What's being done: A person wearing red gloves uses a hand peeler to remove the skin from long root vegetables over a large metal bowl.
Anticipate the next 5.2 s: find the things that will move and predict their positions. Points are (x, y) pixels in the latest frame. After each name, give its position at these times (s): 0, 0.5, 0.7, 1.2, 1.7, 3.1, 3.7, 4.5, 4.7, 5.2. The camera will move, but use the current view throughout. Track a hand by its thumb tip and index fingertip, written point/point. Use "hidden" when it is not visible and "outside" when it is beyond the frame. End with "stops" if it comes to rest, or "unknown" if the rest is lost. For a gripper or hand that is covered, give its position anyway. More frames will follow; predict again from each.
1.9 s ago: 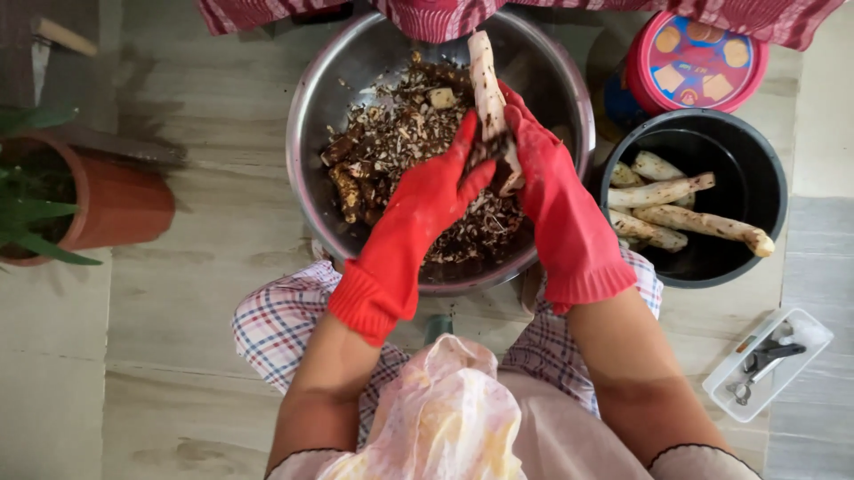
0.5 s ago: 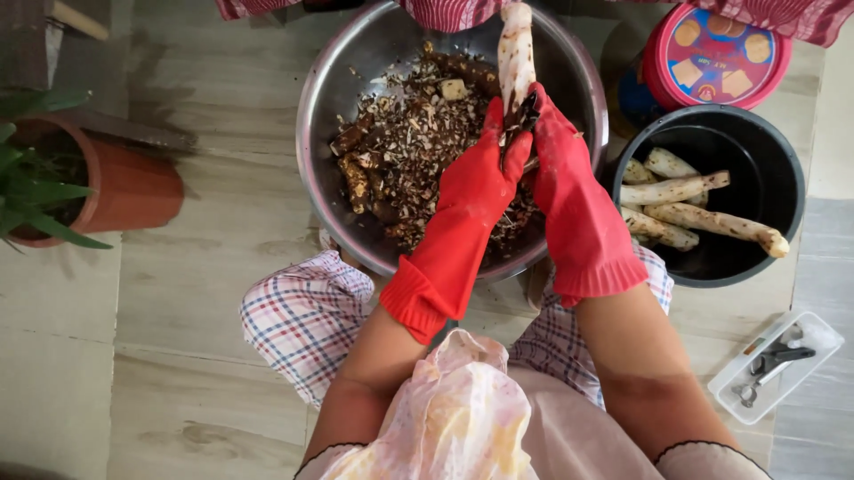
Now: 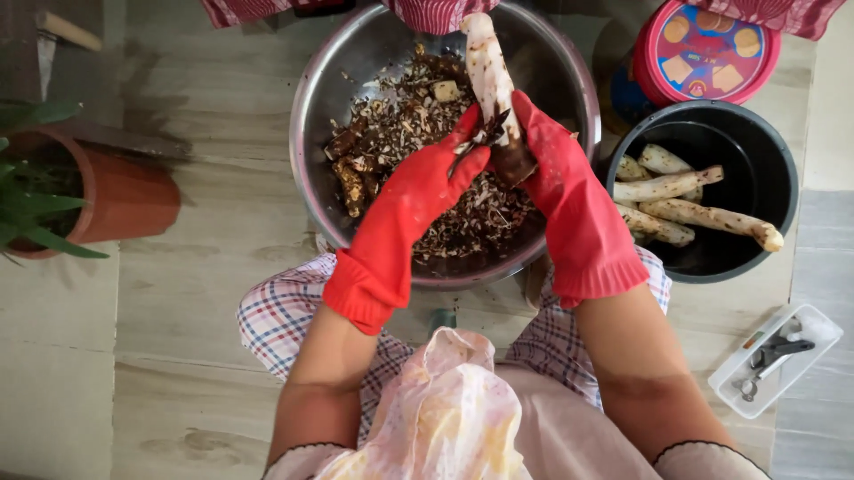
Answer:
yellow-handled metal peeler: (480, 137) (473, 116) (451, 126) (488, 166) (487, 152) (486, 171) (490, 153) (476, 164) (483, 158) (477, 141)
long peeled white root: (495, 96) (480, 96) (488, 95) (500, 83) (502, 78) (495, 88) (491, 83) (486, 94) (490, 90) (475, 82)
left hand: (488, 156)/(476, 112) (484, 130)/(465, 95) (454, 125)/(471, 137) (498, 179)/(486, 112) (500, 162)/(487, 101) (497, 181)/(485, 117) (498, 160)/(490, 105) (483, 176)/(479, 124) (491, 172)/(484, 121) (483, 143)/(458, 98)
right hand: (519, 90)/(506, 99) (509, 82)/(488, 87) (513, 80)/(486, 83) (521, 82)/(498, 89) (525, 82)/(505, 90) (516, 83)/(488, 108) (511, 85)/(476, 100) (504, 91)/(482, 115) (507, 87)/(494, 100) (505, 85)/(491, 100)

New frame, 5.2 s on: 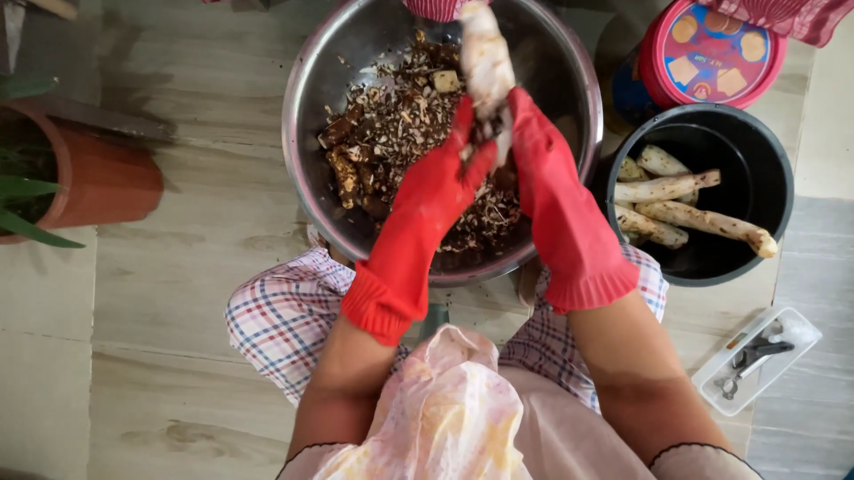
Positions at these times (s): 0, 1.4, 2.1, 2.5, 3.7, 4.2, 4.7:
yellow-handled metal peeler: (486, 140) (408, 163) (433, 80) (447, 69) (464, 82) (458, 56) (488, 84)
long peeled white root: (490, 80) (474, 77) (453, 49) (446, 10) (473, 21) (460, 17) (464, 23)
left hand: (492, 143)/(467, 94) (429, 171)/(411, 134) (412, 110)/(421, 31) (478, 133)/(444, 6) (478, 111)/(465, 37) (485, 131)/(454, 5) (493, 112)/(482, 38)
right hand: (525, 86)/(503, 99) (491, 86)/(479, 81) (465, 52)/(457, 62) (474, 28)/(441, 26) (489, 35)/(483, 35) (483, 46)/(470, 29) (494, 26)/(445, 22)

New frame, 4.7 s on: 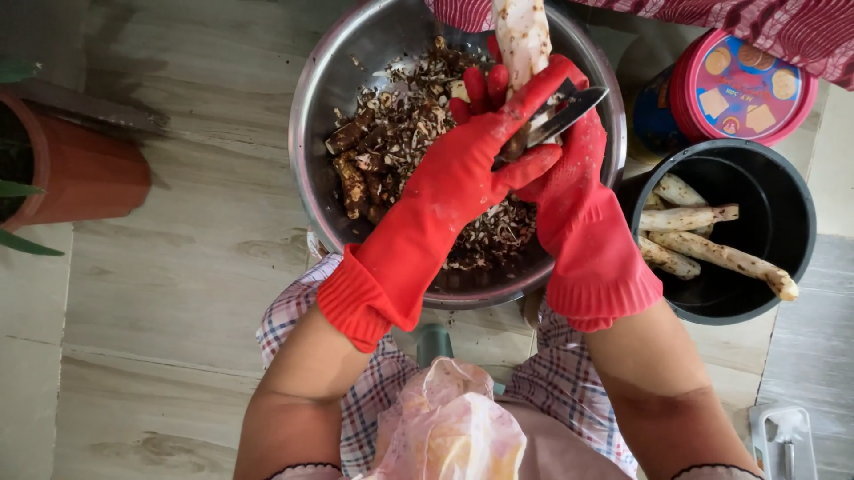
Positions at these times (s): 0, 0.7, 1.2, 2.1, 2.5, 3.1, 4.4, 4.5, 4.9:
yellow-handled metal peeler: (550, 123) (541, 112) (531, 109) (531, 88) (530, 89) (530, 106) (510, 79) (493, 76) (514, 89)
long peeled white root: (524, 51) (534, 42) (536, 39) (527, 64) (530, 65) (523, 56) (558, 44) (555, 49) (526, 51)
left hand: (551, 153)/(551, 74) (540, 148)/(547, 63) (546, 162)/(544, 51) (557, 178)/(529, 25) (555, 178)/(533, 23) (559, 173)/(530, 48) (477, 94)/(494, 41) (462, 90)/(470, 35) (536, 178)/(500, 10)
right hand: (561, 59)/(501, 46) (571, 64)/(510, 48) (571, 62)/(520, 44) (549, 81)/(541, 52) (538, 66)/(527, 33) (556, 64)/(508, 35) (580, 49)/(562, 39) (603, 30)/(549, 16) (546, 43)/(500, 45)

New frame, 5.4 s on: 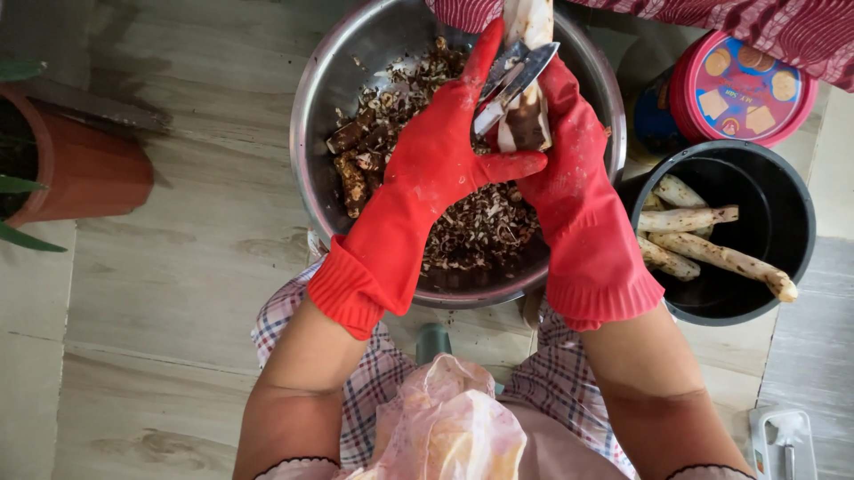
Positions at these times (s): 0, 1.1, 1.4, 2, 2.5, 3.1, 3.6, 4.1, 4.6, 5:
yellow-handled metal peeler: (507, 88) (510, 105) (512, 103) (521, 124) (498, 70) (501, 105) (500, 103) (501, 117) (502, 106) (506, 124)
long peeled white root: (528, 56) (526, 53) (536, 53) (524, 60) (492, 85) (500, 80) (501, 77) (501, 78) (483, 76) (510, 78)
left hand: (543, 167)/(494, 20) (538, 153)/(481, 47) (536, 152)/(495, 61) (533, 142)/(505, 71) (482, 91)/(474, 86) (488, 123)/(470, 127) (531, 162)/(485, 114) (531, 155)/(490, 130) (532, 166)/(482, 102) (535, 154)/(498, 135)
right hand: (516, 105)/(507, 51) (506, 106)/(550, 32) (520, 105)/(556, 37) (543, 82)/(542, 47) (484, 120)/(519, 47) (519, 126)/(530, 52) (528, 78)/(519, 62) (530, 90)/(526, 56) (534, 80)/(517, 57) (540, 75)/(527, 57)

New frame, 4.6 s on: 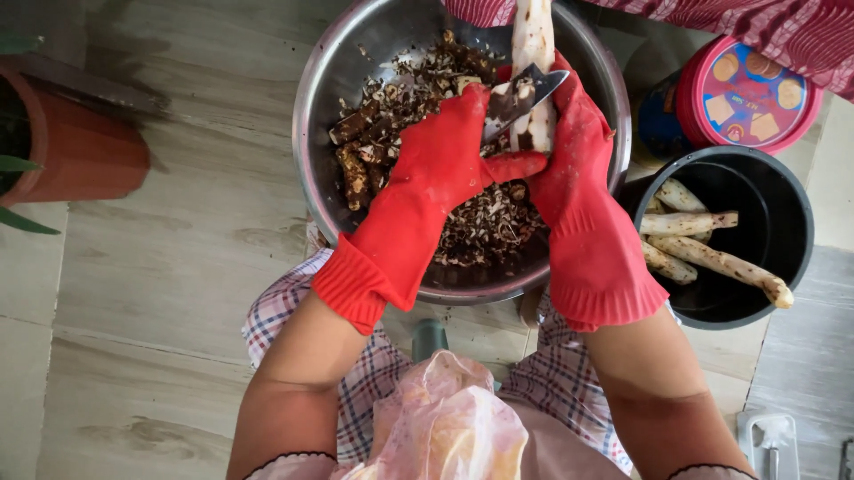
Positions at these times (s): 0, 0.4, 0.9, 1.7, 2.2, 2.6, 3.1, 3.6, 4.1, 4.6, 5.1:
yellow-handled metal peeler: (515, 101) (518, 120) (525, 117) (537, 143) (467, 134) (496, 90) (522, 98) (522, 91) (471, 56) (467, 96) (528, 115)
long peeled white root: (532, 64) (554, 67) (561, 62) (671, 132) (686, 180) (699, 220) stops
thick brown unpeeled root: hidden hidden hidden hidden hidden hidden hidden hidden (512, 148) (546, 120) (566, 88)
left hand: (543, 164)/(495, 97) (548, 151)/(508, 131) (545, 155)/(507, 114) (537, 162)/(530, 166) (452, 115)/(455, 158) (480, 115)/(471, 83) (509, 134)/(499, 83) (506, 125)/(497, 71) (449, 87)/(449, 37) (460, 122)/(454, 49) (562, 200)/(539, 41)
right hand: (552, 76)/(534, 51) (558, 71)/(544, 52) (564, 67)/(547, 55) (620, 115)/(627, 113) (730, 164)/(728, 163) (602, 127)/(619, 113) (541, 91)/(557, 71) (495, 157)/(505, 123) (545, 121)/(532, 123) (571, 81)/(534, 69) (589, 59)/(541, 36)

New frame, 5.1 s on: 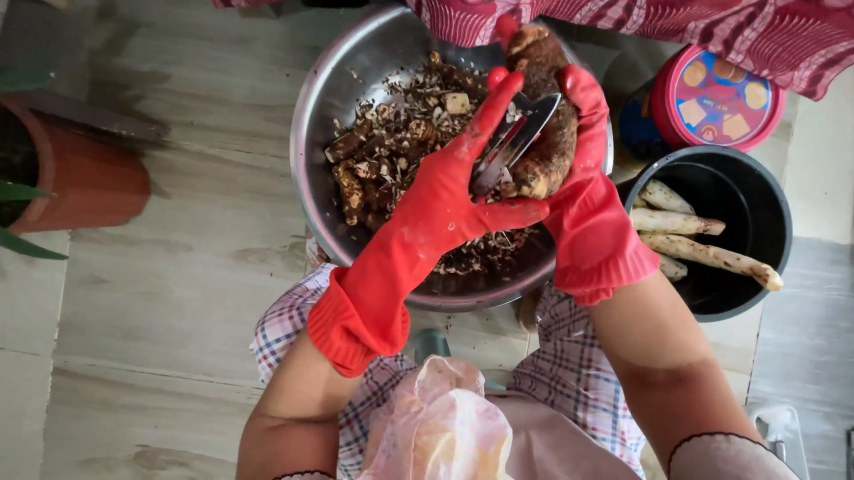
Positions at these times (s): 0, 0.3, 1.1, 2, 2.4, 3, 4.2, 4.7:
yellow-handled metal peeler: (510, 140) (514, 144) (500, 124) (471, 101) (481, 113) (503, 113) (465, 68) (450, 70)
thick brown unpeeled root: (544, 112) (547, 110) (594, 90) (500, 147) (504, 144) (515, 131) (518, 121) (516, 129)
left hand: (546, 215)/(516, 76) (545, 212)/(520, 85) (515, 164)/(506, 74) (521, 197)/(470, 28) (514, 179)/(480, 51) (512, 150)/(500, 75) (445, 97)/(442, 82) (492, 118)/(415, 76)
right hand: (563, 87)/(519, 67) (572, 83)/(524, 55) (636, 57)/(560, 46) (483, 197)/(483, 130) (486, 184)/(500, 123) (501, 157)/(501, 93) (532, 83)/(477, 97) (523, 95)/(504, 100)

